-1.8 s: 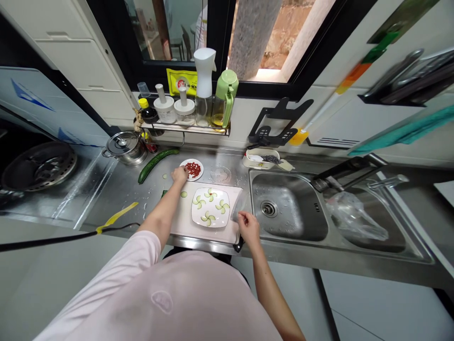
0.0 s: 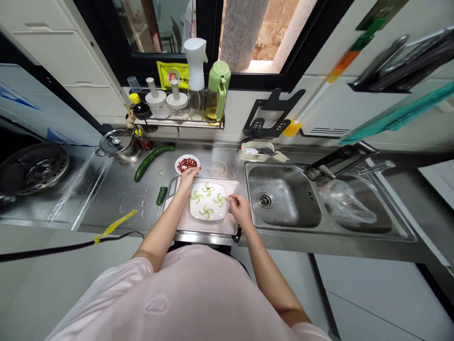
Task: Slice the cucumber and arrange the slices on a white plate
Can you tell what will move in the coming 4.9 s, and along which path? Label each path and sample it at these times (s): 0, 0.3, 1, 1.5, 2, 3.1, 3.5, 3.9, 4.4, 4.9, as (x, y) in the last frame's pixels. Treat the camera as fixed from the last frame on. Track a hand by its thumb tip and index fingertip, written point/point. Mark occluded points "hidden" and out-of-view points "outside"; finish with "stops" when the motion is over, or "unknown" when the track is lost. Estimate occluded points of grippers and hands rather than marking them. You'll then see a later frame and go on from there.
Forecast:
small red chili piece: (199, 169) (208, 175) (216, 184) (222, 196) (220, 199) stops
left hand: (199, 169)/(200, 169) (207, 176)/(208, 177) (215, 185)/(215, 184) (214, 196)/(213, 194) (217, 198)/(216, 197) (219, 199)/(218, 198) (219, 199)/(218, 198) (219, 198)/(218, 198) (215, 198)/(215, 197) (205, 188)/(206, 186)
right hand: (231, 198)/(229, 199) (224, 184)/(222, 185) (219, 184)/(217, 186) (225, 196)/(224, 197) (223, 200)/(222, 201) (223, 200)/(222, 199) (222, 200)/(222, 199) (222, 199)/(222, 199) (228, 197)/(227, 198) (226, 207)/(225, 207)

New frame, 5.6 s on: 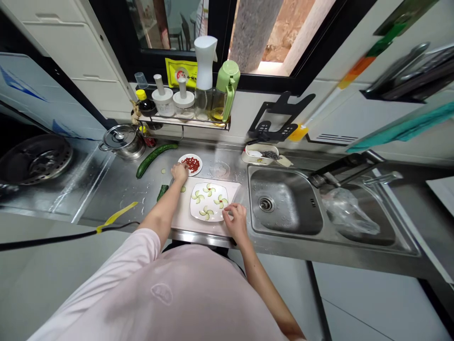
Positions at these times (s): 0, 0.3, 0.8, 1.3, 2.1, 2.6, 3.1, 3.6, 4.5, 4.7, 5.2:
small red chili piece: hidden hidden hidden (190, 164) (193, 169) (211, 190) (213, 206) (211, 209) (205, 212) stops
left hand: (187, 167)/(188, 167) (189, 166)/(191, 165) (191, 165)/(191, 166) (190, 165)/(190, 164) (195, 169)/(194, 168) (212, 194)/(211, 190) (215, 209)/(215, 204) (212, 209)/(211, 204) (202, 211)/(203, 208) stops
right hand: (225, 211)/(224, 211) (226, 210)/(225, 210) (227, 210)/(226, 210) (226, 210)/(225, 210) (224, 213)/(223, 213) (221, 211)/(220, 210) (215, 210)/(213, 209) (213, 210)/(211, 211) (209, 212)/(209, 213) stops

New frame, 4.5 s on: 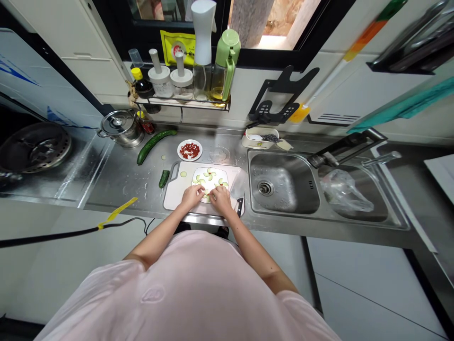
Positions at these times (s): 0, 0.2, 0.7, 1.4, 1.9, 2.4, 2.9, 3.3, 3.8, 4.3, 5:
left hand: (204, 193)/(205, 191) (205, 193)/(206, 191) (206, 194)/(206, 192) (206, 194)/(206, 192) (206, 194)/(206, 192) (205, 195)/(206, 192) (205, 194)/(205, 192) (203, 187)/(203, 185) (192, 162)/(192, 160) (190, 155)/(189, 156) (190, 154)/(189, 156)
right hand: (211, 194)/(211, 196) (210, 194)/(211, 196) (209, 195)/(210, 196) (210, 195)/(211, 196) (211, 194)/(211, 195) (211, 194)/(211, 195) (212, 194)/(212, 195) (213, 193)/(213, 194) (218, 193)/(218, 195) (224, 195)/(223, 197) (223, 194)/(222, 196)

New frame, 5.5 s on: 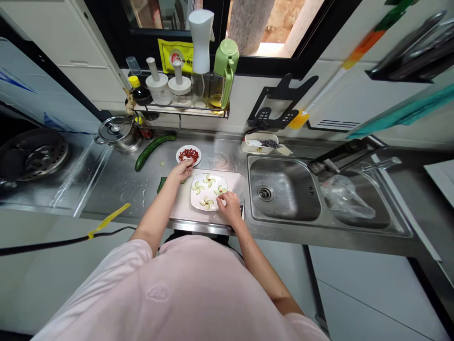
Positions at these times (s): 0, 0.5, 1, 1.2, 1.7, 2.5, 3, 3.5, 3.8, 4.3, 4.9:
small red chili piece: (192, 162) (200, 168) (204, 173) (204, 174) (204, 176) (201, 178) (198, 186) stops
left hand: (194, 159)/(194, 162) (200, 164)/(201, 166) (204, 173)/(206, 174) (203, 173)/(205, 176) (202, 176)/(201, 178) (194, 177)/(195, 178) (192, 186)/(191, 184) stops
right hand: (219, 199)/(218, 200) (211, 179)/(209, 175) (207, 175)/(205, 173) (207, 175)/(205, 174) (206, 178)/(204, 176) (204, 179)/(203, 180) (200, 187)/(199, 187) stops

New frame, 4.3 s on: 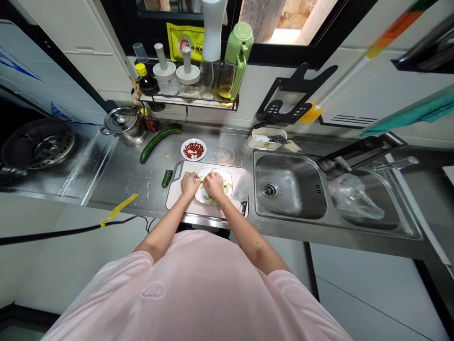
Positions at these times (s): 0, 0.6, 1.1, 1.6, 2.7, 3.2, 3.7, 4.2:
round cucumber slice: (187, 174) (187, 174) (187, 174) (187, 174) (169, 158) stops
left hand: (200, 181)/(198, 178) (199, 180)/(198, 178) (199, 180)/(198, 178) (198, 179)/(197, 178) (171, 160)/(170, 159) (168, 161)/(163, 158) (195, 187)/(193, 182) (196, 194)/(196, 186)
right hand: (205, 181)/(204, 181) (204, 181)/(204, 181) (204, 180)/(204, 181) (207, 181)/(206, 181) (223, 187)/(222, 187) (230, 191)/(230, 190) (230, 196)/(232, 191) (229, 196)/(230, 192)

